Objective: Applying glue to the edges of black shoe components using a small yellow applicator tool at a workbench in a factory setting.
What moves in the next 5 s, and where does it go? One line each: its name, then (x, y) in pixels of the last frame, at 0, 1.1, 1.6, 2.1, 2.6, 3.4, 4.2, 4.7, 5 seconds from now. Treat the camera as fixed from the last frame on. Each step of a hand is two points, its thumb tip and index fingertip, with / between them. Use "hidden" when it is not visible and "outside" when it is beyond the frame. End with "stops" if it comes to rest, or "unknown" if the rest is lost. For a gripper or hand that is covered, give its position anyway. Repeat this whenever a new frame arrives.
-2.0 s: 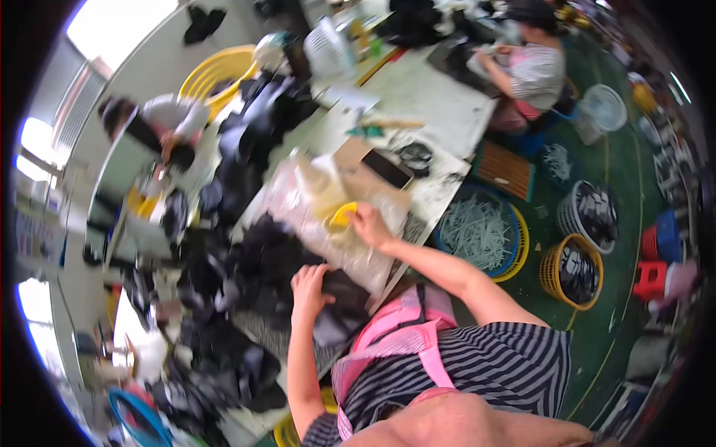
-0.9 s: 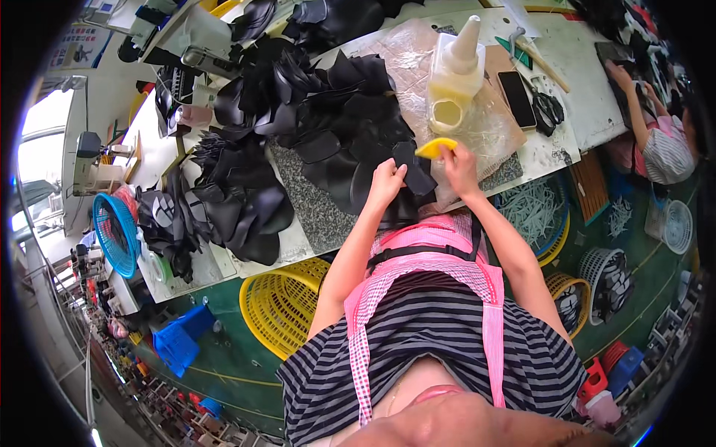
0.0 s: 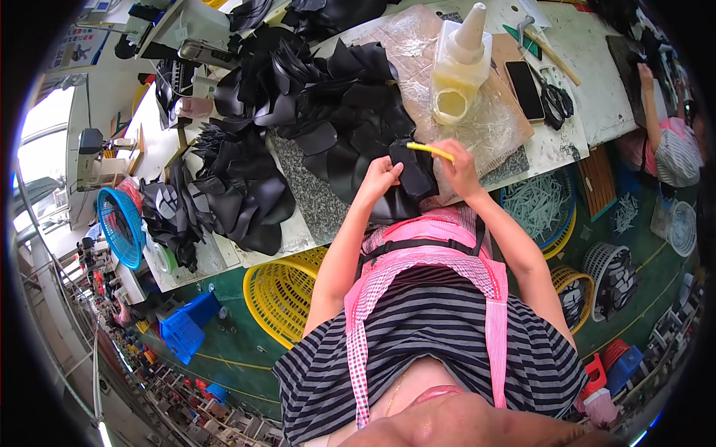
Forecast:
yellow glue brush: (431, 151) (463, 150) (499, 134) (481, 112) (447, 142) (447, 167) (495, 142) (459, 106) (482, 130)
bunch of black leather shoe pieces: (405, 179) (407, 174) (220, 199) (244, 195) (244, 195) (244, 195) hidden hidden hidden
bunch of black leather shoe pieces: hidden hidden (401, 175) (408, 172) (409, 172) (405, 171) (230, 212) (243, 191) (243, 191)
left hand: (404, 164)/(398, 172) (392, 163)/(399, 159) (197, 221)/(191, 213) (406, 172)/(388, 159) (412, 163)/(403, 165) (410, 163)/(401, 163) (201, 226)/(190, 220) (412, 175)/(383, 157) (412, 171)/(398, 165)
right hand: (442, 151)/(437, 146) (470, 152)/(468, 152) (505, 137)/(501, 135) (485, 111)/(482, 117) (452, 143)/(449, 140) (454, 167)/(451, 163) (499, 144)/(496, 146) (468, 104)/(467, 99) (488, 130)/(484, 132)

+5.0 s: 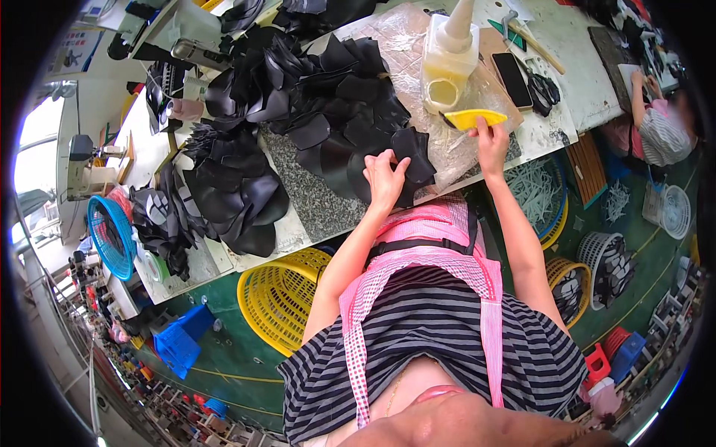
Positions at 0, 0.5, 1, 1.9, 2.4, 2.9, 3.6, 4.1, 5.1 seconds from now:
yellow glue brush: (473, 118) (442, 132) (442, 178) (440, 181) (449, 126) (466, 150) (474, 156) (463, 149) (466, 107)
bunch of black leather shoe pieces: (401, 165) (401, 166) (397, 165) (396, 167) (400, 167) (402, 167) (396, 168) (403, 181) (239, 197)
left hand: (406, 162)/(392, 158) (403, 160)/(390, 159) (401, 161)/(388, 159) (393, 165)/(384, 162) (398, 165)/(391, 160) (387, 169)/(393, 166) (385, 152)/(394, 146) (383, 184)/(391, 179) (349, 180)/(341, 169)
right hand: (479, 118)/(475, 121) (441, 139)/(439, 134) (446, 181)/(440, 175) (446, 188)/(436, 179) (448, 130)/(445, 125) (466, 155)/(464, 153) (473, 164)/(470, 163) (462, 156)/(459, 155) (476, 109)/(474, 110)

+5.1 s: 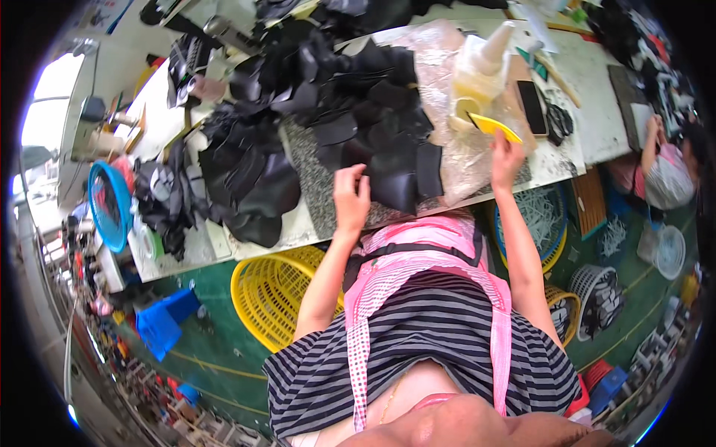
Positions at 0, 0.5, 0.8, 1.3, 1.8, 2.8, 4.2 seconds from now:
yellow glue brush: (493, 127) (495, 114) stops
stack of black leather shoe pieces: (405, 173) (419, 182) (379, 175) (397, 173) (377, 180) (416, 182) (419, 171)
left hand: (368, 181)/(362, 169) (431, 179)/(419, 168) (368, 175)/(368, 174) (371, 164)/(359, 161) (356, 158)/(339, 150) (350, 157)/(346, 150) (349, 159)/(350, 152)
right hand: (498, 131)/(496, 131) (499, 116)/(496, 130) (494, 150)/(487, 166) (423, 117)/(432, 111) (412, 142)/(415, 140) (447, 197)/(448, 185) (441, 167)/(445, 157)

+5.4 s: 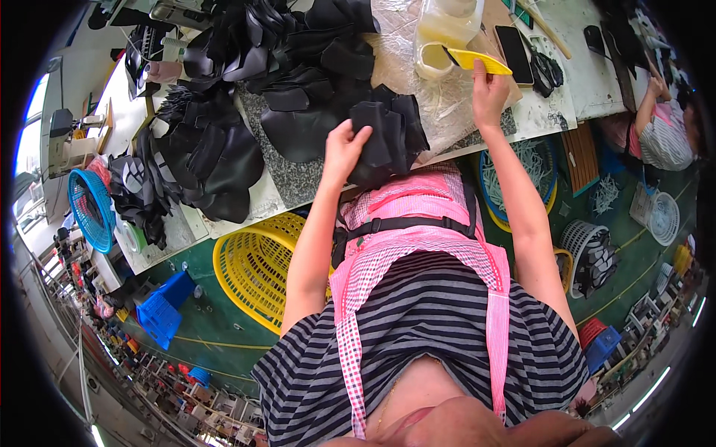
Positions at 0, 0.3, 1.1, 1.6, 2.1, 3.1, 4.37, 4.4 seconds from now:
yellow glue brush: (478, 61) (455, 57) (408, 126) (422, 177) (404, 137) (428, 127) (452, 142) (454, 139)
left hand: (371, 128)/(371, 125) (357, 141)/(347, 146) (385, 129)/(373, 137) (386, 128)/(376, 139) (382, 124)/(379, 136) (381, 125)/(376, 137) (371, 128)/(368, 139) (370, 129)/(368, 139)
right hand: (476, 59)/(477, 62) (458, 58)/(463, 57) (429, 128)/(418, 117) (436, 177)/(425, 167) (420, 136)/(416, 129) (440, 126)/(437, 120) (452, 131)/(449, 124) (456, 133)/(452, 127)

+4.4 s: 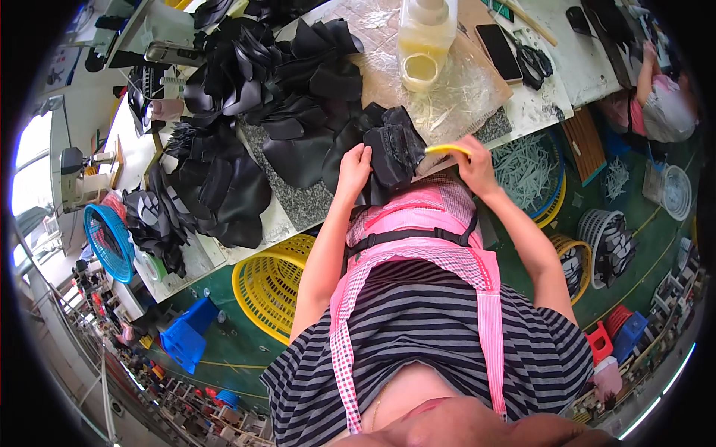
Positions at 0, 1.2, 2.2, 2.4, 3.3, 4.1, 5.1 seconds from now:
yellow glue brush: (447, 149) (470, 129) (477, 118) (484, 124) (436, 62) (435, 64) (431, 75)
stack of black leather shoe pieces: (390, 154) (364, 160) (214, 171) (223, 163) (225, 194) stops
stack of rounded black leather pieces: (298, 150) (298, 150) (298, 150) (298, 150) (298, 150) (309, 154) (370, 151)
left hand: (370, 147)/(369, 157) (334, 167)/(326, 163) (199, 200)/(189, 198) (201, 188)/(196, 188) (348, 119)/(294, 103) (322, 168)/(296, 160) (371, 135)/(370, 135)
right hand: (451, 142)/(447, 136) (477, 130)/(479, 133) (493, 116)/(487, 128) (496, 125)/(492, 128) (443, 68)/(448, 66) (313, 140)/(323, 116) (445, 76)/(436, 67)

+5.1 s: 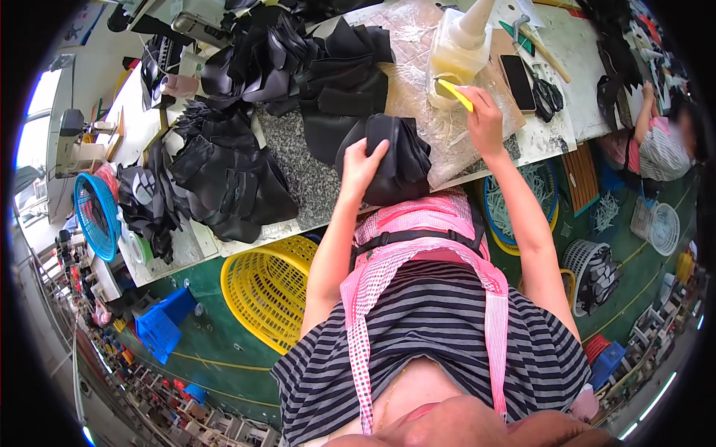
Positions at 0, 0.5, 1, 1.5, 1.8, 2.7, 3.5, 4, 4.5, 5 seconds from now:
yellow glue brush: (455, 94) (460, 111) (464, 166) (436, 123) (433, 127) (420, 104) (478, 136) (482, 146) (492, 144) (470, 92)
small bunch of black leather pieces: hidden hidden hidden hidden hidden hidden hidden hidden (331, 182) (243, 189)
left hand: (388, 143)/(386, 144) (404, 143)/(409, 148) (399, 144)/(410, 148) (398, 145)/(406, 147) (396, 147)/(404, 149) (394, 146)/(403, 145) (383, 141)/(387, 116) (377, 146)/(375, 138) (308, 186)/(303, 175) (336, 169)/(322, 159)
right hand: (468, 97)/(461, 87) (466, 109)/(462, 117) (468, 166)/(459, 162) (443, 125)/(439, 122) (441, 131)/(437, 127) (426, 106)/(424, 105) (484, 138)/(479, 138) (486, 147)/(480, 147) (500, 146)/(493, 147) (476, 96)/(478, 95)

